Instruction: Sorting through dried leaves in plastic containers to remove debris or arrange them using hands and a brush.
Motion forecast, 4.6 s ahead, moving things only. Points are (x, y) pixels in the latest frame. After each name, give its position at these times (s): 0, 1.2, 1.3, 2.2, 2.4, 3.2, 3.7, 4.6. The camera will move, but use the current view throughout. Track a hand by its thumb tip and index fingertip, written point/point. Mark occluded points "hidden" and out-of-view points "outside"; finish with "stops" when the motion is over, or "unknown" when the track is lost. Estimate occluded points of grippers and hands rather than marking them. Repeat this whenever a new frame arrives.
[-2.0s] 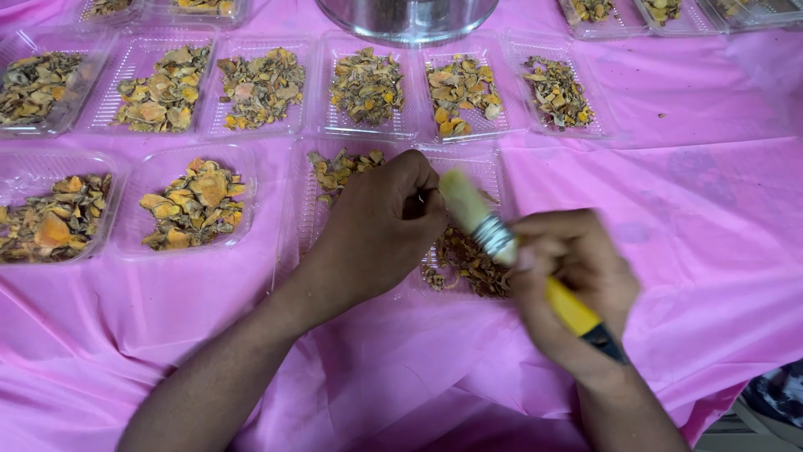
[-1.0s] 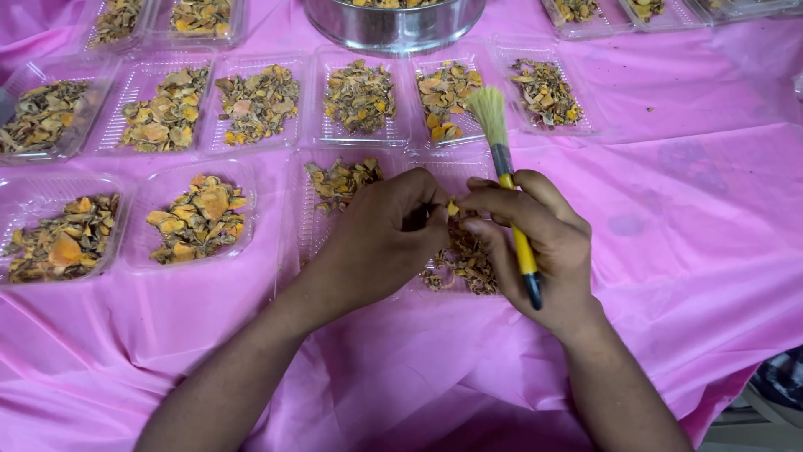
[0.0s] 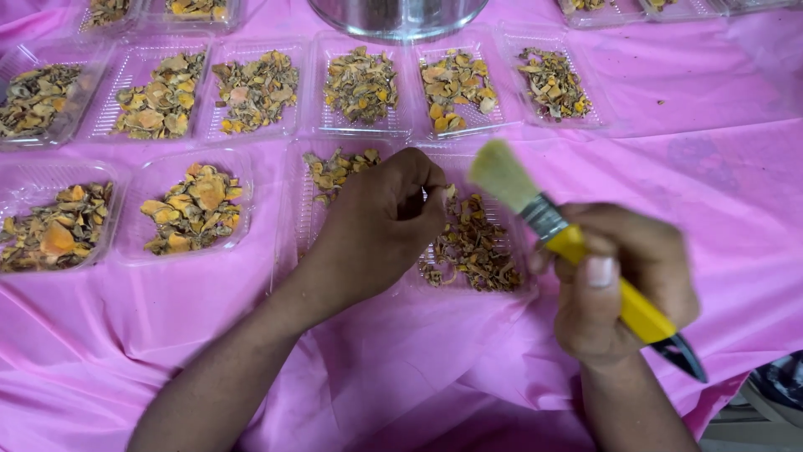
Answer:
yellow-handled paintbrush: (575, 250) (513, 178) (518, 193) (527, 187) (510, 192) (518, 205) (518, 207) (523, 269)
small brownish dried slice: hidden hidden hidden hidden hidden (463, 216) (462, 212) (434, 174)
left hand: (435, 204)/(433, 212) (361, 178)/(359, 193) (371, 183)/(369, 198) (428, 217)/(422, 222) (424, 217)/(424, 223) (449, 226)/(447, 235) (452, 232)/(448, 242) (429, 197)/(420, 206)
right hand: (587, 250)/(576, 217) (501, 237)/(457, 223) (483, 242)/(458, 227) (484, 224)/(476, 220) (472, 235)/(458, 218) (472, 214)/(469, 214) (469, 223)/(469, 223) (522, 268)/(501, 239)

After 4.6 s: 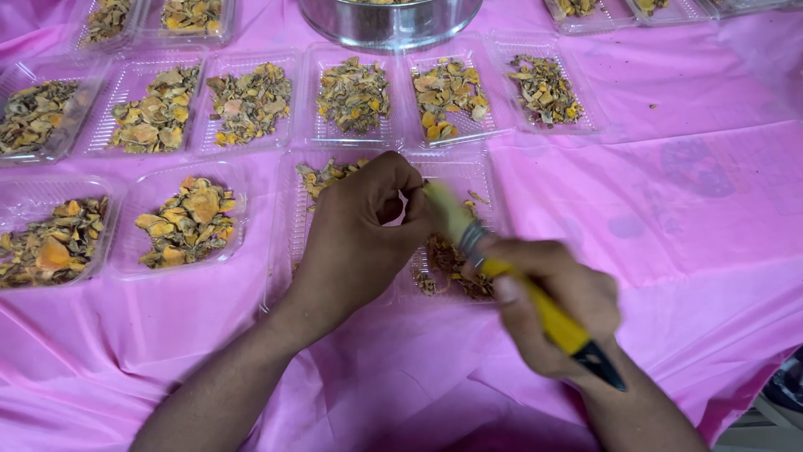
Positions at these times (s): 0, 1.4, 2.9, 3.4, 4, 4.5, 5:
yellow-handled paintbrush: (514, 279) (510, 216) (566, 229) (523, 232) (538, 229) (537, 227) (539, 235)
small brownish dried slice: (425, 185) (461, 219) hidden hidden hidden hidden hidden
left hand: (421, 207)/(412, 216) (452, 226)/(454, 231) (378, 205)/(375, 211) (360, 193)/(368, 191) (465, 251)/(463, 258) (455, 233)/(451, 234) (455, 250)/(452, 261)
right hand: (513, 278)/(492, 248) (474, 224)/(472, 214) (543, 221)/(525, 215) (490, 276)/(467, 256) (482, 251)/(478, 239) stops

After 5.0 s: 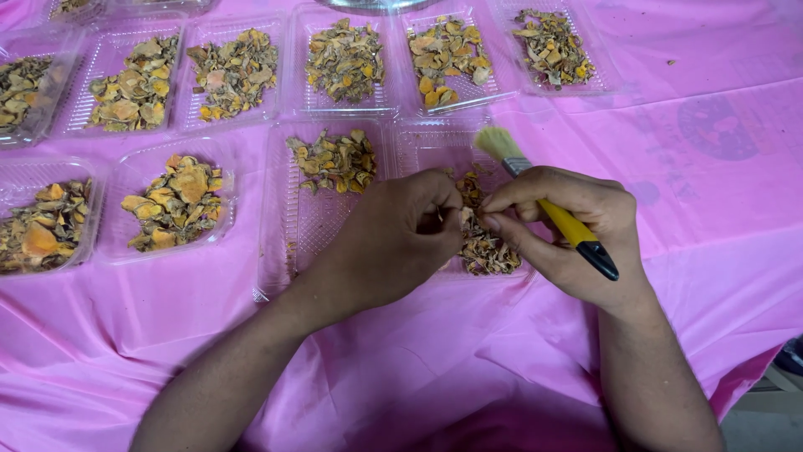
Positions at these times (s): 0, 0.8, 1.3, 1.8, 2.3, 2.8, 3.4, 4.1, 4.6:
yellow-handled paintbrush: (546, 203) (538, 266) (563, 270) (553, 212) (519, 191) (521, 190) (523, 258) (542, 250) (529, 175)
small brownish dried slice: (470, 215) (442, 177) (443, 175) (442, 175) (462, 186) (462, 193) hidden hidden hidden
left hand: (455, 223)/(452, 235) (427, 190)/(429, 205) (426, 187)/(427, 203) (426, 189)/(419, 206) (445, 193)/(441, 212) (451, 200)/(451, 216) (426, 182)/(408, 193) (405, 175)/(395, 170) (331, 187)/(352, 173)
right hand: (481, 219)/(485, 205) (541, 263)/(534, 230) (557, 270)/(544, 240) (536, 212)/(513, 207) (477, 196)/(477, 185) (474, 193)/(478, 184) (513, 246)/(507, 210) (519, 231)/(499, 219) (504, 219)/(469, 220)

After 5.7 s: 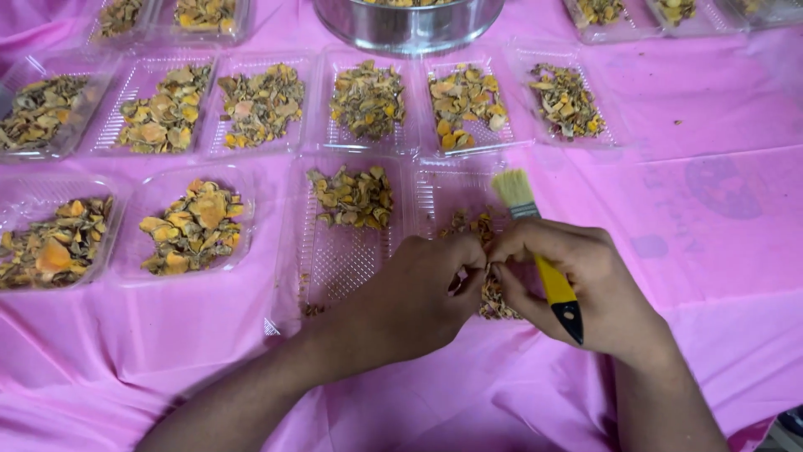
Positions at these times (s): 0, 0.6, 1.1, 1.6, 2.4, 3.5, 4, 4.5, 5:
yellow-handled paintbrush: (542, 256) (552, 260) (561, 257) (577, 305) (542, 242) (521, 240) (582, 263) (548, 292) (576, 282)
small tan dried slice: (487, 264) (489, 255) (483, 251) (462, 223) (464, 223) (481, 235) (466, 219) hidden hidden
left hand: (482, 272)/(475, 284) (479, 268)/(469, 282) (464, 268)/(449, 274) (447, 242)/(429, 252) (455, 233)/(440, 251) (475, 245)/(465, 255) (457, 240)/(444, 246) (443, 224)/(438, 229) (442, 223)/(439, 232)
right hand: (496, 268)/(495, 262) (495, 264)/(499, 257) (536, 261)/(517, 209) (568, 286)/(544, 263) (513, 244)/(499, 227) (484, 242)/(483, 233) (557, 254)/(578, 225) (535, 293)/(547, 258) (547, 292)/(551, 264)

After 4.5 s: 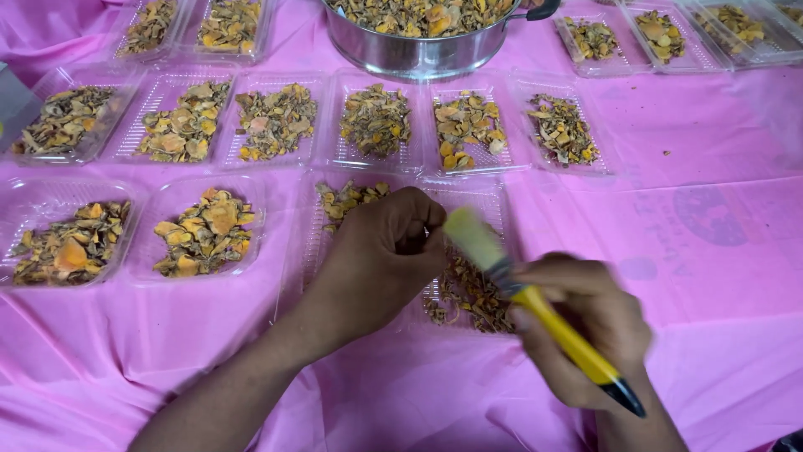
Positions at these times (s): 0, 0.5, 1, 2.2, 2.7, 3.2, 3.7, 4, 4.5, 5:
yellow-handled paintbrush: (537, 308) (562, 299) (572, 244) (538, 258) (541, 261) (542, 260) (550, 261) (583, 298) (560, 335) (527, 320)
small pale orange dried slice: hidden hidden hidden (475, 267) (479, 270) (483, 261) (471, 255) (464, 243) (460, 235) (447, 219)
left hand: (440, 242)/(436, 246) (440, 240)/(436, 248) (335, 234)/(353, 225) (466, 274)/(454, 290) (471, 276)/(470, 284) (473, 271)/(467, 285) (456, 282)/(448, 274) (452, 269)/(442, 265) (446, 254)/(439, 254) (438, 244)/(432, 244)
right hand: (525, 309)/(536, 276) (535, 308)/(540, 281) (536, 251)/(507, 244) (489, 270)/(482, 265) (485, 276)/(487, 275) (484, 273)/(487, 270) (532, 252)/(506, 219) (583, 307)/(575, 268) (543, 325)/(529, 303) (529, 327)/(514, 297)

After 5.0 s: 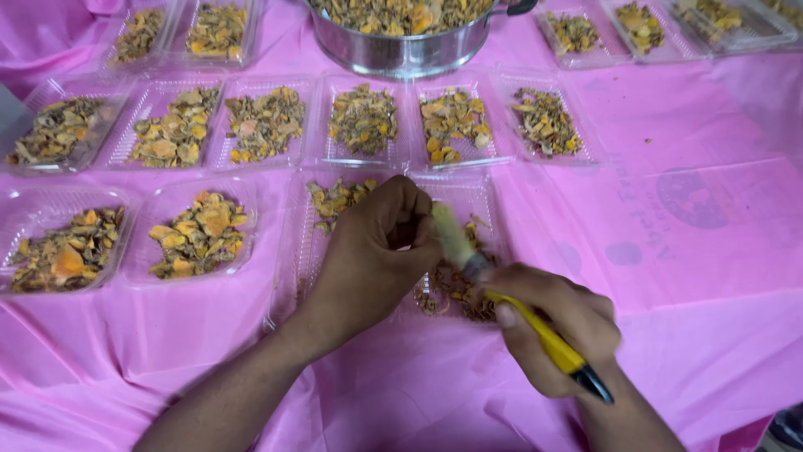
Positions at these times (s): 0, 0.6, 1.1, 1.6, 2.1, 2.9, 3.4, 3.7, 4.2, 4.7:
yellow-handled paintbrush: (514, 304) (528, 243) (529, 249) (586, 267) (550, 301) (467, 219) (474, 224) (468, 226) (524, 224) (535, 220)
small pale orange dried slice: (435, 211) (470, 243) (471, 245) (449, 234) hidden hidden hidden hidden hidden hidden
left hand: (428, 236)/(422, 235) (458, 253)/(456, 255) (461, 253)/(457, 267) (439, 252)/(429, 251) (409, 234)/(398, 238) (356, 230)/(366, 230) (371, 252)/(391, 227) (385, 252)/(406, 243) (452, 248)/(451, 253) (438, 266)/(432, 269)
right hand: (517, 310)/(502, 282) (476, 247)/(481, 237) (480, 262)/(486, 254) (621, 306)/(597, 250) (558, 296)/(526, 278) (439, 267)/(420, 258) (450, 267)/(425, 250) (439, 267)/(426, 259) (469, 247)/(469, 231) (479, 250)/(479, 228)

